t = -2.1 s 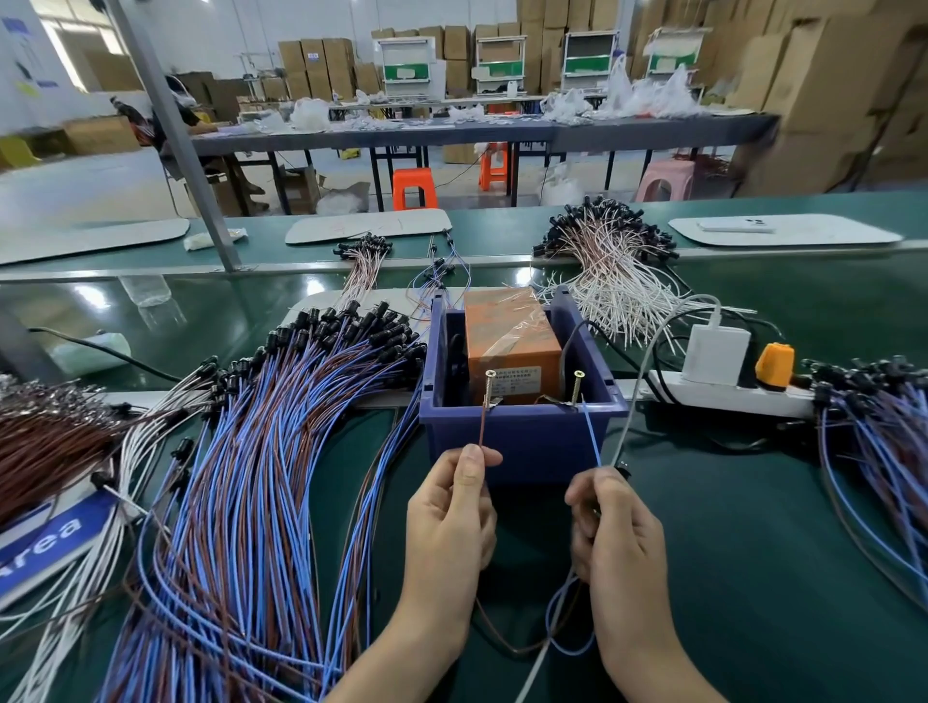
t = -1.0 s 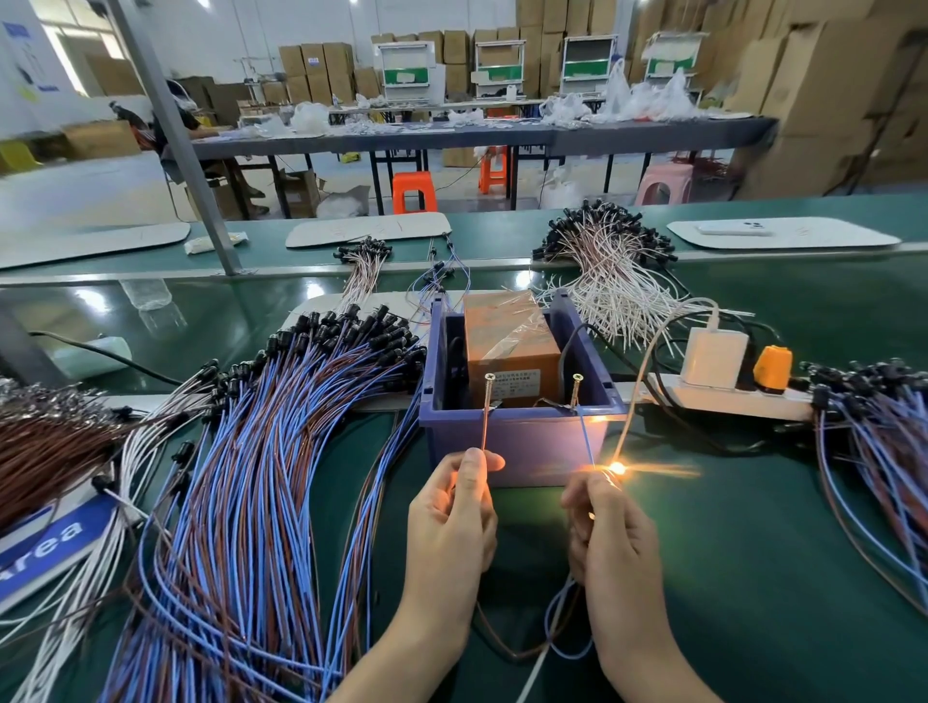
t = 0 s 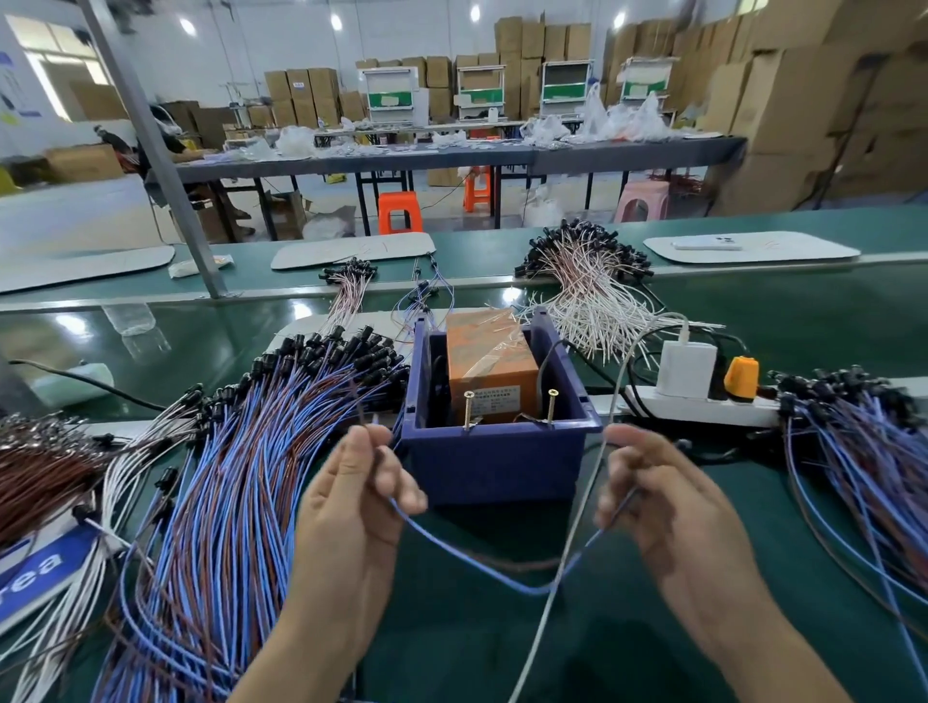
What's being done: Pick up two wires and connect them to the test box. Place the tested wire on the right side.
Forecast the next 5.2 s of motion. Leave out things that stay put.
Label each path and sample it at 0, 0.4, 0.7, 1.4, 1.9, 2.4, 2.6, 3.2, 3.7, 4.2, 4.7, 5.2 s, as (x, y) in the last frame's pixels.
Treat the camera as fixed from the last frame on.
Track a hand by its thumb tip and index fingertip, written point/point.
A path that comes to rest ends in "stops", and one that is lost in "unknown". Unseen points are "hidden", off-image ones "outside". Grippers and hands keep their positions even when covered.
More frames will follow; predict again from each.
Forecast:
blue and brown wire pair with black lamp socket: (515, 580) (554, 471) (712, 502) outside hidden hidden hidden hidden hidden hidden hidden hidden
blue and brown wire pair with black lamp socket: hidden hidden hidden hidden hidden hidden hidden hidden hidden (541, 418) (515, 649) (533, 655)
left hand: (364, 435)/(397, 441) (378, 444)/(410, 443) (548, 500)/(551, 494) unknown
right hand: (627, 473)/(594, 446) (720, 449)/(749, 433) outside (884, 376)/(891, 353) (800, 443)/(769, 409) (416, 539)/(385, 544) (435, 550)/(409, 564) (478, 536)/(451, 543) (420, 496)/(365, 517) (677, 320)/(602, 302) (552, 482)/(518, 491) (524, 517)/(508, 518)

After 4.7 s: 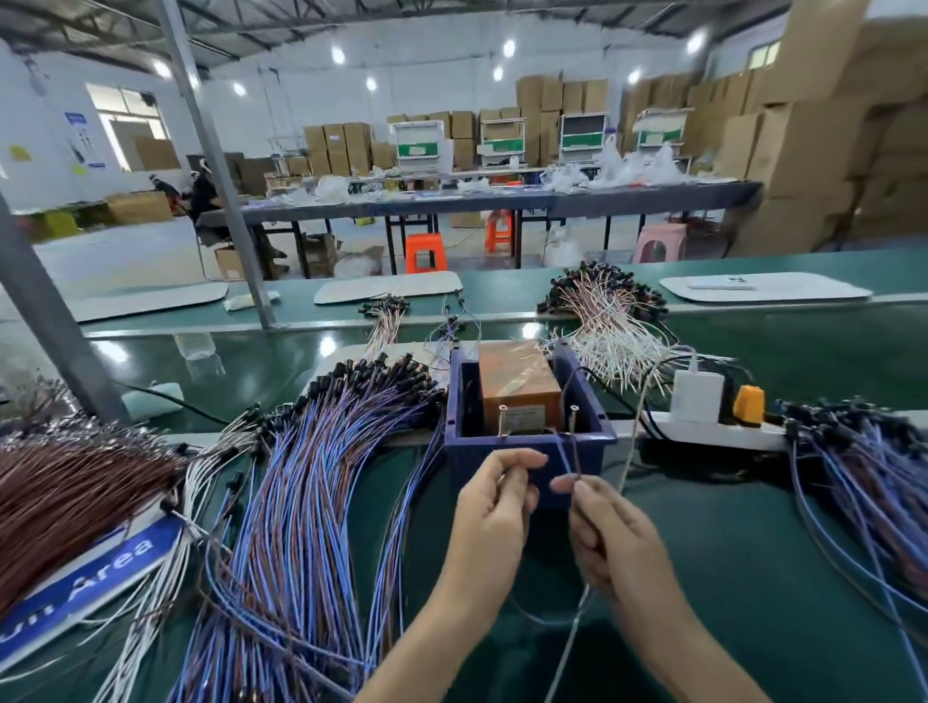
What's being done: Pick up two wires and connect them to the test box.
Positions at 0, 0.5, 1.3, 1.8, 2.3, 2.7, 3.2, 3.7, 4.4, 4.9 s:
blue and brown wire pair with black lamp socket: (544, 620) (559, 624) (569, 638) (533, 593) (512, 567) (513, 565) (518, 554) (524, 563) (529, 567) (530, 569)
left hand: (517, 470)/(546, 469) (544, 490)/(564, 481) (551, 494)/(573, 505) (488, 488)/(490, 530) (464, 474)/(500, 503) (486, 462)/(510, 459) (493, 449)/(515, 444) (502, 459)/(517, 491) (504, 450)/(526, 475) (502, 447)/(528, 469)
right hand: (574, 481)/(546, 488) (551, 510)/(537, 513) (589, 490)/(550, 487) (585, 484)/(593, 505) (585, 481)/(592, 501) (580, 479)/(589, 501) (578, 489)/(591, 511) (577, 487)/(584, 505) stops

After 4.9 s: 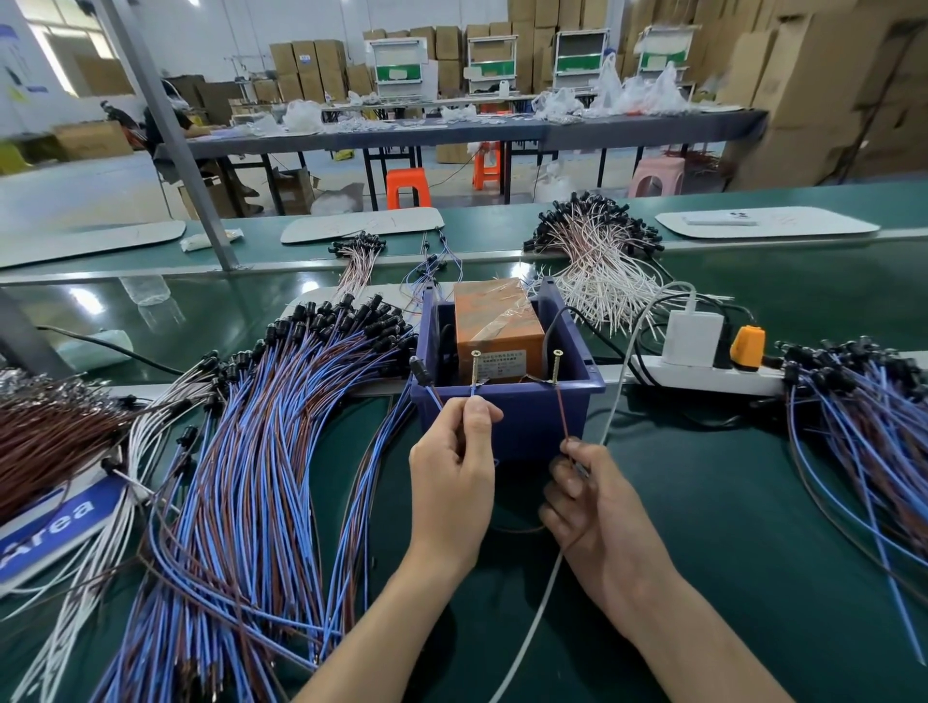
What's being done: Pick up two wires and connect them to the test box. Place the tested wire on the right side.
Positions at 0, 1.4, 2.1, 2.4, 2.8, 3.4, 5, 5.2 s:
blue and brown wire pair with black lamp socket: (503, 529) (529, 489) (617, 451) (888, 437) outside hidden hidden hidden
left hand: (474, 399)/(503, 422) (515, 433)/(543, 433) (546, 445)/(587, 427) (745, 340)/(788, 339) (878, 365)/(896, 346) (498, 498)/(492, 526) unknown
right hand: (557, 441)/(564, 457) (547, 445)/(535, 455) (829, 452)/(792, 442) outside outside/(926, 520) (525, 460)/(501, 455) (502, 514)/(464, 508) (557, 452)/(511, 422)

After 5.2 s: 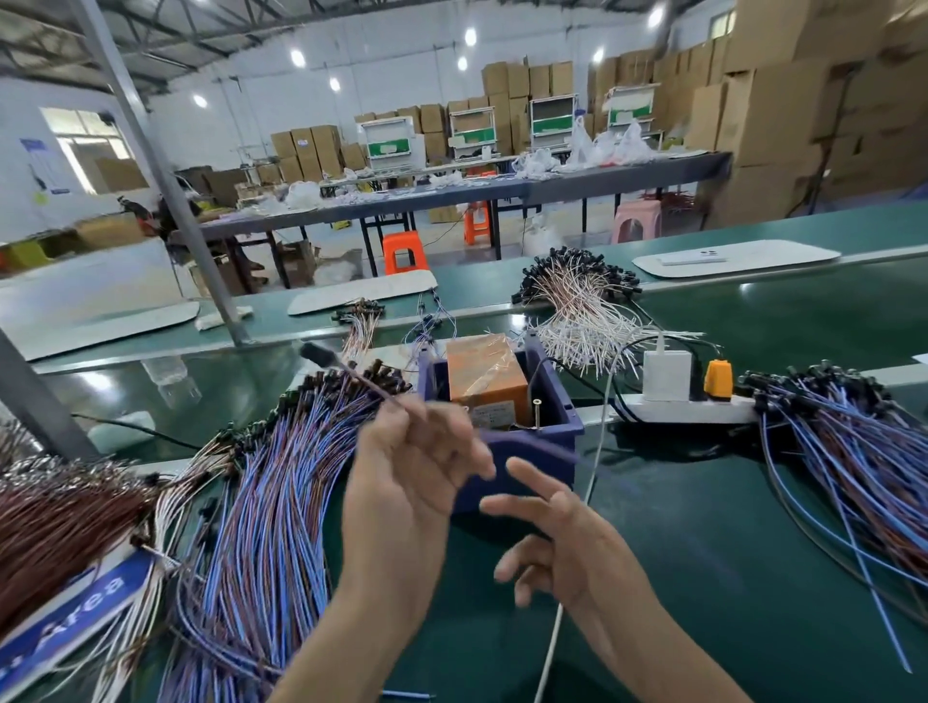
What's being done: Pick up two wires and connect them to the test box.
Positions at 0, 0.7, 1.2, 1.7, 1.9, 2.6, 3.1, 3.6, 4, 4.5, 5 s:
blue and brown wire pair with black lamp socket: (467, 432) (500, 582) (487, 602) (486, 594) (476, 571) (480, 561) (484, 563) (485, 567) (484, 566) (484, 567) (503, 578)
left hand: (408, 408)/(429, 424) (431, 502)/(434, 480) (463, 498)/(481, 488) (433, 486)/(458, 494) (424, 478)/(448, 476) (443, 471)/(460, 466) (445, 470)/(464, 470) (446, 471)/(464, 472) (446, 470)/(466, 471) (446, 470)/(466, 470) (477, 483)/(494, 484)
right hand: (538, 490)/(500, 467) (529, 505)/(512, 504) (489, 536)/(494, 532) (522, 499)/(508, 510) (545, 485)/(536, 488) (558, 481)/(564, 503) (562, 480)/(564, 503) (560, 479)/(560, 503) (557, 481)/(556, 504) (557, 482)/(556, 506) (536, 486)/(536, 518)

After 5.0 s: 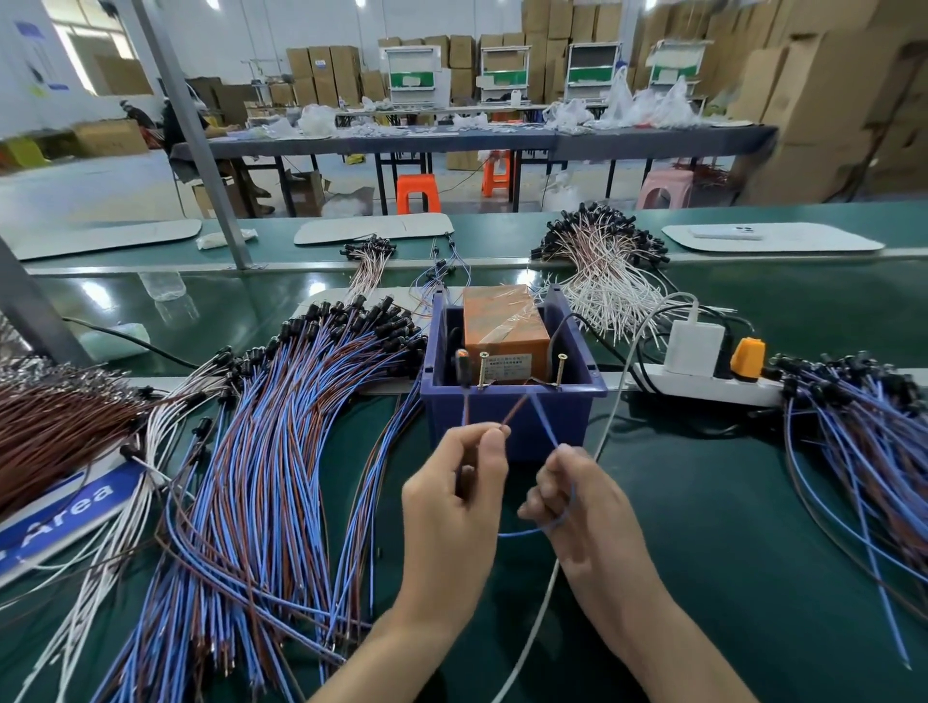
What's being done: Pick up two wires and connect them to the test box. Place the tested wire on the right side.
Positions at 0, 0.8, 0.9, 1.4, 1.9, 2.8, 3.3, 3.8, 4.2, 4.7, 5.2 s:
blue and brown wire pair with black lamp socket: (508, 533) (505, 492) (515, 446) (539, 425) (550, 435) (631, 445) outside hidden hidden hidden hidden
left hand: (493, 434)/(510, 437) (417, 436)/(443, 405) (409, 426)/(430, 394) (408, 418)/(418, 388) (408, 417)/(418, 392) (453, 418)/(454, 401) (845, 304)/(828, 294) (706, 438)/(710, 453) (371, 404)/(383, 407) (355, 421)/(351, 420) (330, 370)/(336, 385)
right hand: (550, 444)/(548, 477) (627, 434)/(586, 432) (652, 431)/(621, 423) (673, 435)/(669, 420) (702, 436)/(702, 419) (819, 462)/(812, 449) outside (755, 493)/(739, 473) (526, 466)/(499, 459) (516, 465)/(495, 462) (532, 459)/(507, 461)

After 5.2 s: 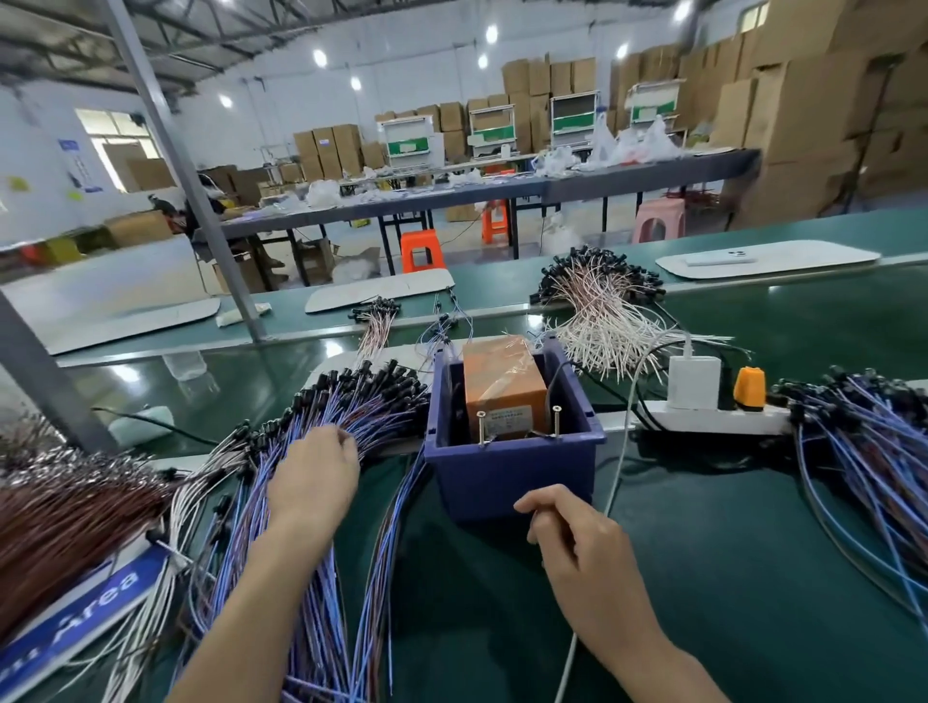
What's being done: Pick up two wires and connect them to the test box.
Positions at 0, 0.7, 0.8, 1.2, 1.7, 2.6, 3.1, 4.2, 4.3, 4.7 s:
blue and brown wire pair with black lamp socket: hidden (596, 524) (554, 600) (463, 529) (460, 581) (568, 639) (570, 615) (506, 605) (501, 616) (493, 624)
left hand: (339, 439)/(345, 452) (548, 500)/(579, 502) (557, 596)/(570, 587) (368, 558)/(370, 549) (318, 460)/(337, 424) (501, 500)/(499, 537) (509, 537)/(495, 557) (402, 473)/(410, 451) (414, 487)/(428, 466) (462, 481)/(487, 471)
right hand: (538, 513)/(513, 518) (591, 460)/(509, 495) (603, 455)/(520, 479) (560, 529)/(543, 531) (686, 451)/(663, 422) (600, 484)/(572, 463) (634, 459)/(613, 443) (550, 495)/(533, 513) (541, 498)/(524, 520) (486, 495)/(475, 520)

